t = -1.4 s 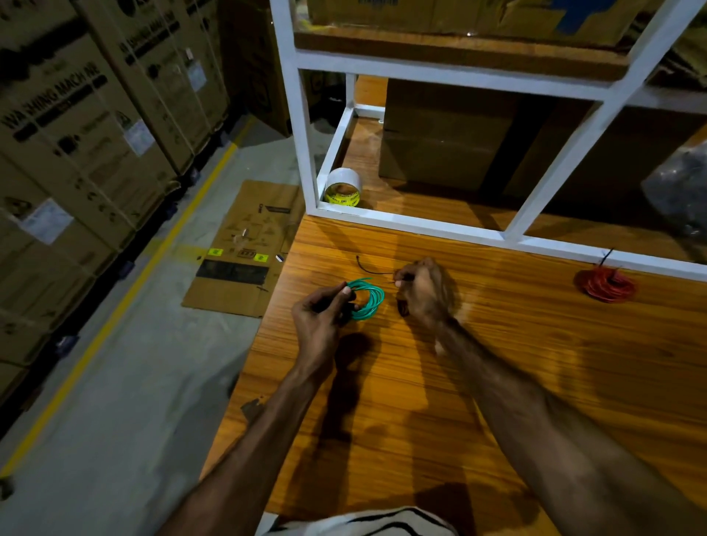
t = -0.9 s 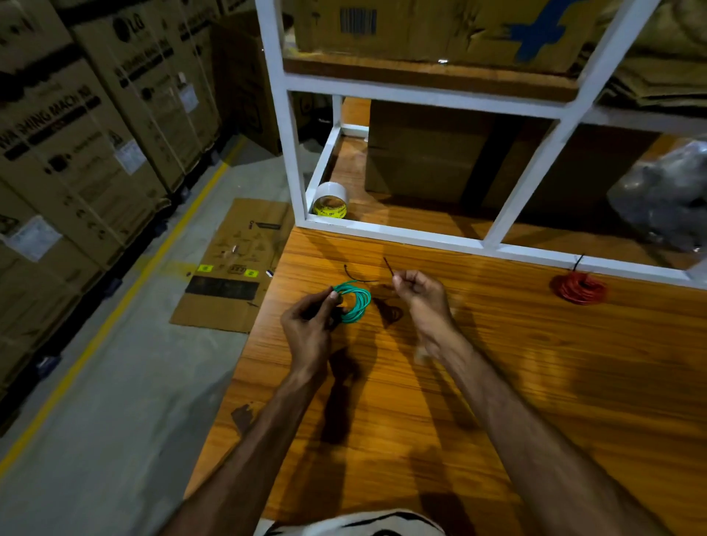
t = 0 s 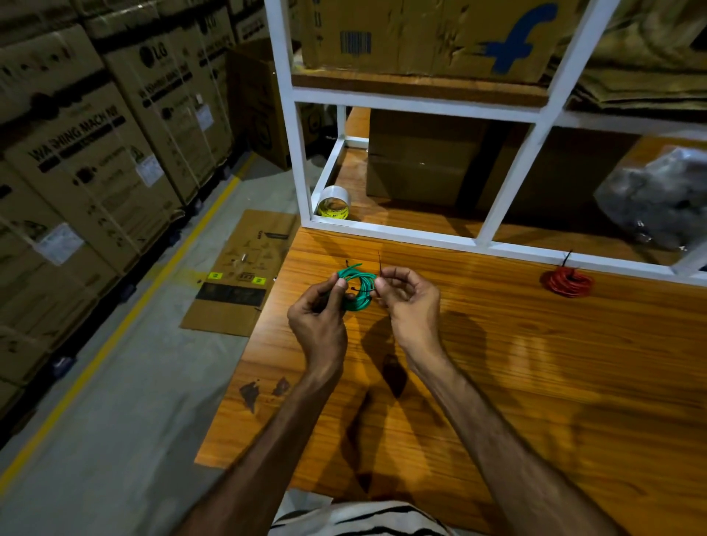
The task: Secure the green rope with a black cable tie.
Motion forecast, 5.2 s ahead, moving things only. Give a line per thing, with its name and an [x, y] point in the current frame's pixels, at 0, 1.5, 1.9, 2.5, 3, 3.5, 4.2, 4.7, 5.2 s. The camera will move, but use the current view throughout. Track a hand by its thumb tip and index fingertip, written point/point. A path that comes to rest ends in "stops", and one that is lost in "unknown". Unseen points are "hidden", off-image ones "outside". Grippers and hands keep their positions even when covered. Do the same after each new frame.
coiled green rope: [357, 288] [370, 298] [372, 296] [364, 288] [364, 286] [366, 286] [365, 287] [365, 292] [369, 292]
black cable tie: [380, 274] [372, 266] [370, 265] [364, 265] [362, 266] [366, 268] [375, 272] stops
left hand: [341, 286]/[338, 280] [353, 292]/[352, 285] [359, 291]/[356, 280] [355, 289]/[352, 275] [349, 290]/[350, 279] [351, 293]/[352, 285] [364, 298]/[349, 280] [363, 295]/[361, 275] [370, 292]/[367, 281]
right hand: [377, 281]/[381, 274] [364, 277]/[366, 273] [364, 278]/[367, 274] [361, 272]/[359, 267] [363, 275]/[361, 256] [362, 280]/[367, 264] [367, 281]/[374, 266] stops

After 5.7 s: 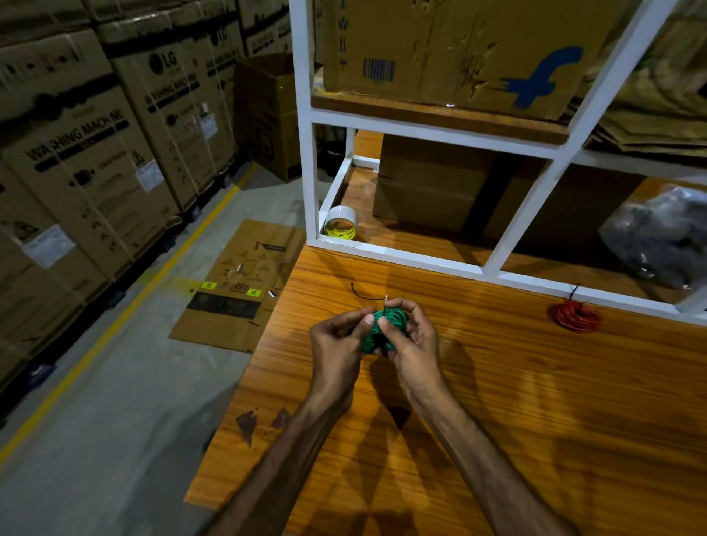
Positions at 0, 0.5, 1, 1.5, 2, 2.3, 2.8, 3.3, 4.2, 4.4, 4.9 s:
coiled green rope: [384, 329] [385, 333] [381, 334] [381, 327] [388, 322] [391, 314] [396, 314] [402, 320] [399, 326] [400, 328] [406, 320]
black cable tie: [384, 308] [382, 308] [383, 307] [380, 300] [380, 296] [380, 287] [387, 284] [392, 287] [396, 298] [394, 299] [379, 299]
left hand: [371, 321]/[372, 314] [373, 320]/[374, 306] [373, 317]/[364, 307] [372, 304]/[363, 293] [376, 301]/[367, 281] [380, 294]/[371, 271] [382, 291]/[376, 268] [387, 295]/[377, 269] [391, 304]/[380, 277] [392, 301]/[381, 276] [381, 303]/[365, 294]
right hand: [379, 319]/[386, 305] [383, 311]/[383, 310] [384, 311]/[382, 313] [382, 302]/[379, 305] [384, 294]/[383, 301] [384, 287]/[385, 295] [387, 293]/[390, 298] [388, 296]/[392, 302] [393, 307]/[393, 312] [392, 307]/[392, 313] [384, 300]/[385, 306]

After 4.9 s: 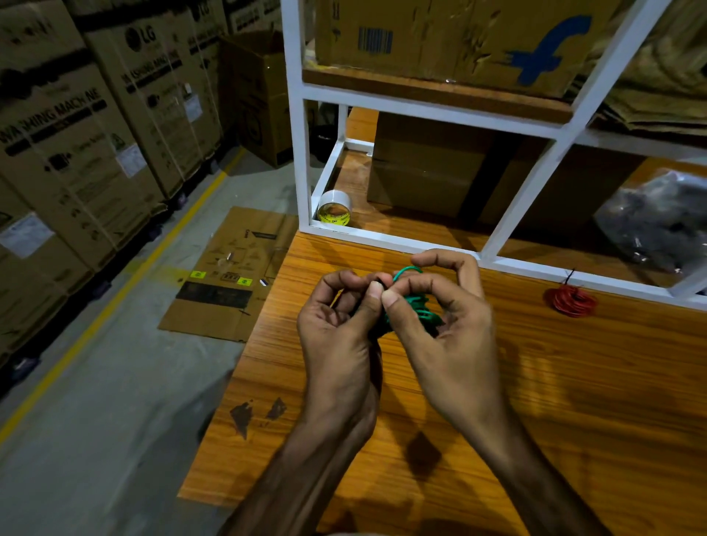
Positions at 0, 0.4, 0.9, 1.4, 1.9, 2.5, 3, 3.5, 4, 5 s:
coiled green rope: [411, 307] [404, 312] [402, 316] [402, 317] [401, 322] [403, 324] [406, 328] [404, 326] stops
black cable tie: [382, 285] [385, 286] [396, 295] [395, 291] [396, 295] stops
left hand: [385, 290]/[367, 281] [387, 295]/[374, 272] [391, 297]/[382, 274] [394, 300]/[380, 269] [391, 303]/[376, 273] [388, 303]/[375, 275] [392, 304]/[378, 279] [393, 305]/[377, 277] [393, 309]/[384, 280] [390, 302]/[384, 279]
right hand: [388, 287]/[389, 293] [390, 288]/[389, 299] [397, 301]/[397, 310] [392, 295]/[403, 305] [395, 300]/[403, 312] [396, 300]/[400, 312] [406, 305]/[406, 315] [405, 301]/[404, 306] [395, 305]/[405, 309] [403, 304]/[403, 306]

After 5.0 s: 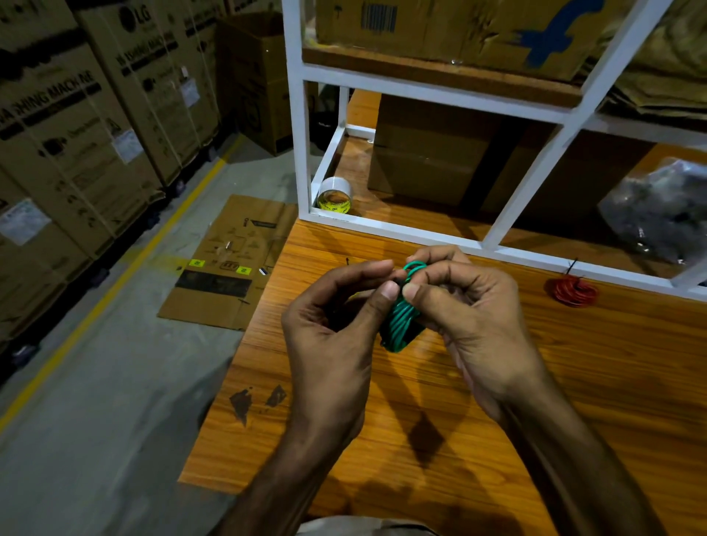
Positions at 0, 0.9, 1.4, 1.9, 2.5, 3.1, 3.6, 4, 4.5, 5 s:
coiled green rope: [402, 312] [403, 316] [405, 317] [406, 321] [404, 319] [400, 318] [400, 322] [403, 324] stops
left hand: [392, 288]/[386, 264] [392, 290]/[372, 276] [396, 290]/[371, 279] [395, 294]/[376, 281] [392, 291]/[372, 281] [391, 286]/[370, 277] [392, 293]/[369, 273] [391, 298]/[365, 283] [393, 296]/[367, 285] [395, 298]/[369, 288]
right hand: [405, 291]/[405, 293] [405, 292]/[404, 295] [406, 294]/[404, 301] [408, 299]/[398, 299] [405, 293]/[397, 297] [398, 291]/[395, 295] [399, 297]/[399, 300] [403, 303]/[406, 305] [406, 296]/[410, 300] [414, 301]/[416, 308]

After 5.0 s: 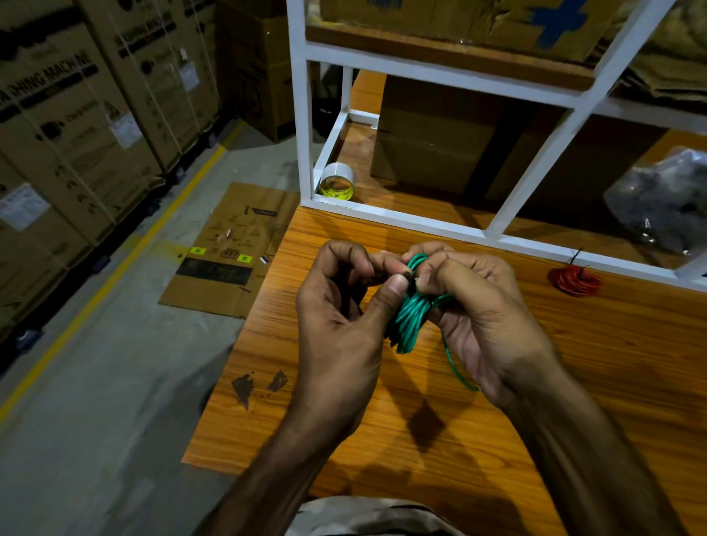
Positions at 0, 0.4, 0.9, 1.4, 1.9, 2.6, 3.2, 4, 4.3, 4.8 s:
coiled green rope: [411, 309] [411, 311] [406, 312] [404, 310] [406, 308] [403, 305] [410, 303] [418, 294] [417, 294] [406, 299]
black cable tie: [410, 277] [409, 278] [405, 277] [402, 275] [404, 278] [398, 273] [391, 273] [391, 270] [393, 271] [391, 275]
left hand: [400, 281]/[374, 271] [400, 283]/[377, 274] [402, 282]/[371, 254] [397, 278]/[368, 258] [399, 283]/[380, 264] [400, 284]/[371, 256] [395, 278]/[361, 275] [396, 271]/[362, 279] [396, 275]/[362, 283] [383, 265]/[351, 273]
right hand: [420, 284]/[422, 290] [417, 284]/[419, 295] [405, 280]/[408, 282] [400, 281]/[407, 278] [404, 284]/[407, 283] [404, 279]/[405, 276] [398, 280]/[401, 278] [388, 281]/[400, 268] [394, 273]/[401, 273] [414, 268]/[410, 276]

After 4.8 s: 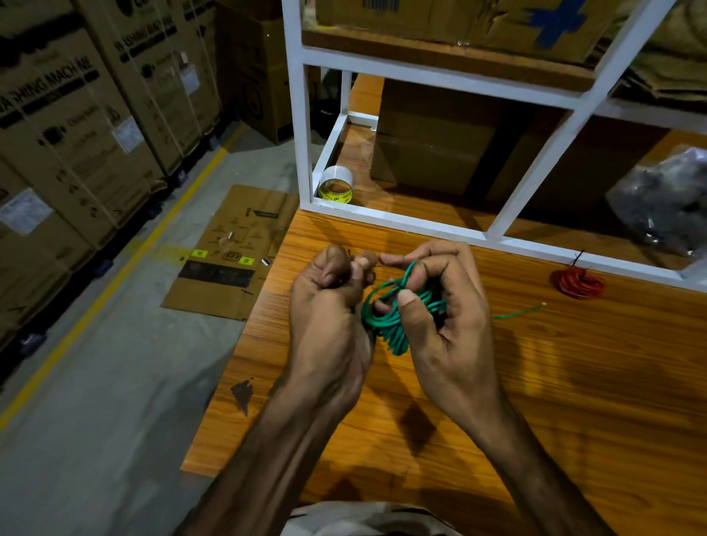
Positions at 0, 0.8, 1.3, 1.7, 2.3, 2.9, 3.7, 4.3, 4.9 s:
coiled green rope: [403, 308] [418, 294] [415, 296] [416, 296] [415, 301] [414, 300] [415, 302] [409, 293] [411, 293]
black cable tie: [388, 284] [401, 269] [398, 279] [395, 274] [392, 274] [394, 273] [415, 264] [411, 269] [422, 271]
left hand: [380, 273]/[347, 282] [393, 260]/[404, 265] [386, 263]/[398, 270] [383, 258]/[396, 272] [384, 260]/[391, 273] [383, 260]/[392, 273] [419, 295]/[411, 274] [396, 271]/[395, 258] [402, 271]/[405, 255]
right hand: [410, 277]/[407, 284] [412, 259]/[410, 264] [415, 262]/[409, 268] [411, 268]/[409, 271] [397, 279]/[402, 270] [402, 276]/[403, 278] [425, 267]/[424, 274] [438, 269]/[418, 261] [430, 288]/[427, 267]

